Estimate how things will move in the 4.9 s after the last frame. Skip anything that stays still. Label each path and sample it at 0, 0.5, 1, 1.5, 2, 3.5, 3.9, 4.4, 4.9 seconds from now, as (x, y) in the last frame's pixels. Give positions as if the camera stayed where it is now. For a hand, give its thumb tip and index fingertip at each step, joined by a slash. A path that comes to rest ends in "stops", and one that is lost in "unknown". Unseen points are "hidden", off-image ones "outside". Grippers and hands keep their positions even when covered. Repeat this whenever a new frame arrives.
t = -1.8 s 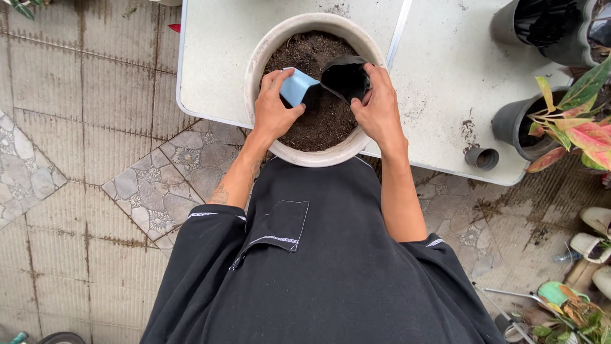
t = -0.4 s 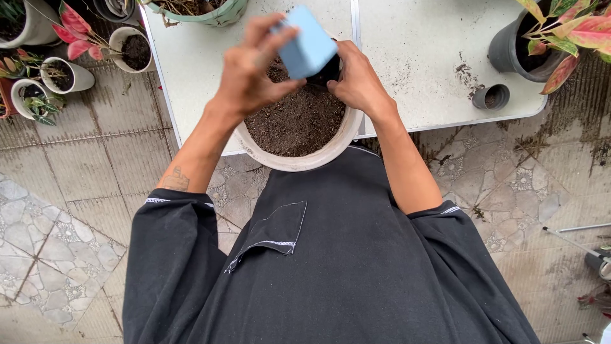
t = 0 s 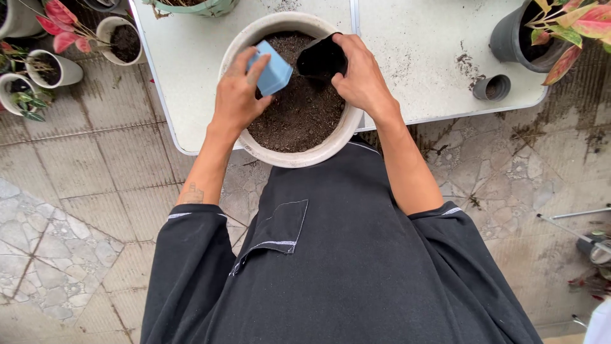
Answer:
small light blue square plastic pot: (270, 70) (272, 94) (248, 66) (299, 39) (297, 30) (280, 59) (286, 71) (255, 79) (260, 53)
black plastic planting bag: (321, 60) (320, 64) (308, 59) (327, 58) (323, 54) (332, 63) (333, 61) (316, 64) (309, 60)
left hand: (271, 95)/(266, 54) (282, 107)/(259, 78) (248, 85)/(219, 59) (298, 66)/(285, 28) (310, 64)/(263, 18) (287, 82)/(274, 43) (297, 90)/(278, 51) (252, 92)/(232, 73) (270, 78)/(224, 42)
right hand: (341, 74)/(334, 36) (338, 79)/(332, 40) (327, 81)/(324, 41) (332, 80)/(331, 37) (336, 80)/(334, 37) (347, 84)/(348, 42) (347, 81)/(347, 40) (333, 84)/(326, 41) (326, 80)/(320, 41)

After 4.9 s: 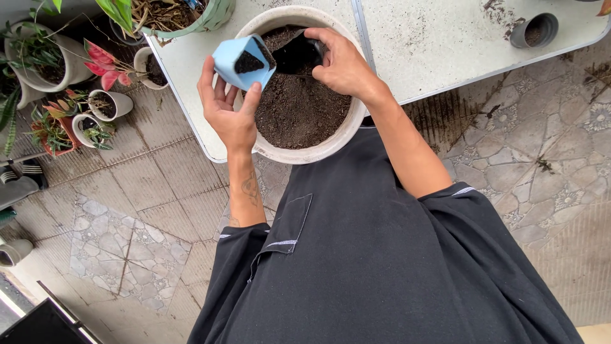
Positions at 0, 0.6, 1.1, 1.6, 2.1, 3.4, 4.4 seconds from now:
small light blue square plastic pot: (244, 61) (274, 49) (266, 47) (254, 94) (269, 95) hidden hidden
black plastic planting bag: (297, 55) (310, 54) (304, 55) (305, 53) (301, 53) (296, 61) (296, 62)
left hand: (258, 84)/(209, 59) (281, 75)/(258, 49) (281, 76)/(239, 44) (248, 106)/(236, 96) (282, 72)/(254, 55) (280, 68)/(278, 66) (284, 62)/(278, 70)
right hand: (318, 72)/(306, 32) (317, 71)/(306, 31) (315, 72)/(304, 32) (327, 70)/(314, 28) (323, 72)/(307, 32) (315, 36)/(293, 20) (297, 51)/(308, 35)

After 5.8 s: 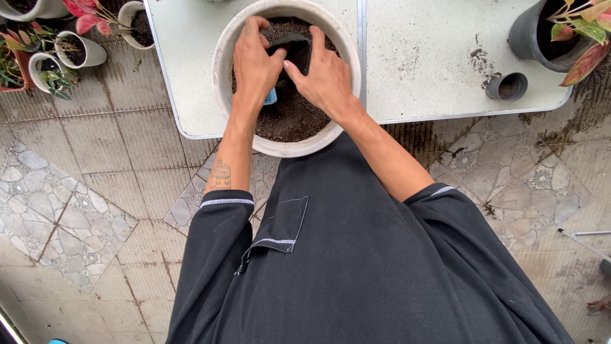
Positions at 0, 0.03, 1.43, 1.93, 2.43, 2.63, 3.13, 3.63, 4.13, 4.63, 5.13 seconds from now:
small light blue square plastic pot: (270, 96) (270, 96) (270, 96) (270, 96) (270, 104) (266, 109) (251, 68) (256, 95) (247, 91) (240, 83) (241, 83)
left hand: (278, 51)/(268, 33) (277, 51)/(271, 30) (264, 44)/(253, 64) (273, 49)/(264, 63) (279, 105)/(260, 84) (280, 120)/(265, 91) (270, 89)/(232, 50) (274, 103)/(237, 78) (238, 92)/(232, 83) (233, 90)/(217, 75) (231, 92)/(221, 79)
right hand: (288, 63)/(314, 28) (286, 64)/(312, 26) (310, 48)/(308, 19) (320, 45)/(317, 16) (313, 48)/(320, 15) (306, 45)/(323, 11) (323, 50)/(340, 21) (319, 50)/(329, 36) (311, 39)/(322, 41) (307, 43)/(316, 51) (312, 67)/(309, 38)

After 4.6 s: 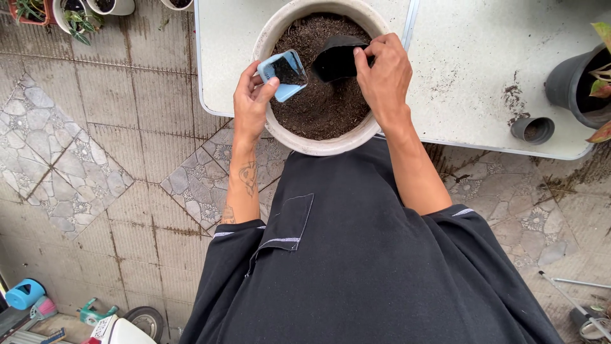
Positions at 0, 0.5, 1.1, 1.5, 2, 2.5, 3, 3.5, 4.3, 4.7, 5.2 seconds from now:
small light blue square plastic pot: (284, 75) (285, 76) (290, 78) (331, 63) (341, 68) (291, 69) (295, 83) (291, 89) (296, 45) (322, 49) (329, 47)
black plastic planting bag: (339, 59) (338, 61) (338, 62) (351, 66) (355, 60) (338, 62) (338, 61) (340, 62) (338, 61) (349, 61) (349, 64)
left hand: (276, 82)/(260, 61) (273, 82)/(263, 66) (283, 87)/(259, 66) (344, 85)/(296, 45) (334, 86)/(325, 58) (283, 74)/(259, 57) (304, 101)/(280, 63) (279, 86)/(287, 74) (307, 71)/(263, 20) (331, 77)/(292, 27) (332, 79)/(290, 26)
right hand: (358, 49)/(364, 59) (356, 74)/(360, 45) (350, 79)/(354, 40) (350, 83)/(356, 39) (346, 84)/(356, 40) (364, 77)/(357, 37) (358, 76)/(357, 37) (344, 72)/(355, 46) (340, 77)/(352, 38) (344, 82)/(356, 36) (348, 84)/(360, 36)

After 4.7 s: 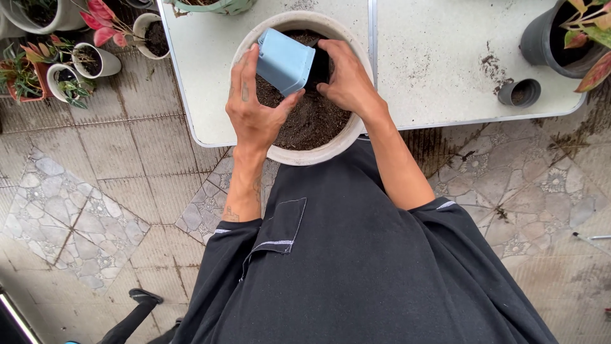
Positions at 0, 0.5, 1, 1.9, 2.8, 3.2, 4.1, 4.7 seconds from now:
small light blue square plastic pot: (284, 62) (291, 58) (263, 81) (279, 100) (261, 96) (282, 62) (286, 59) (276, 102)
left hand: (302, 86)/(253, 48) (304, 87)/(251, 48) (280, 96)/(235, 73) (288, 110)/(255, 84) (254, 106)/(239, 85) (295, 90)/(248, 44) (295, 87)/(245, 42) (265, 101)/(255, 86)

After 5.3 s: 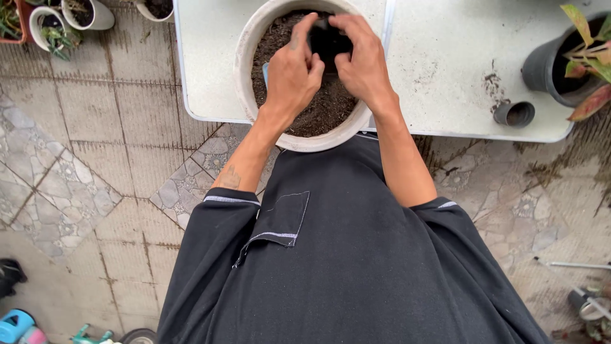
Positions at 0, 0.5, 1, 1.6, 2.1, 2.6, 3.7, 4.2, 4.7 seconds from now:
left hand: (314, 58)/(312, 15) (309, 37)/(312, 33) (311, 33)/(304, 40) (308, 41)/(304, 48) (306, 44)/(297, 45) (315, 33)/(293, 30) (308, 42)/(304, 24) (307, 50)/(306, 28) (313, 31)/(285, 11)
right hand: (349, 58)/(330, 20) (346, 41)/(321, 13) (326, 38)/(351, 10) (353, 48)/(355, 13) (356, 42)/(356, 16) (343, 45)/(354, 17) (350, 34)/(354, 15) (351, 33)/(351, 7) (340, 34)/(360, 3)

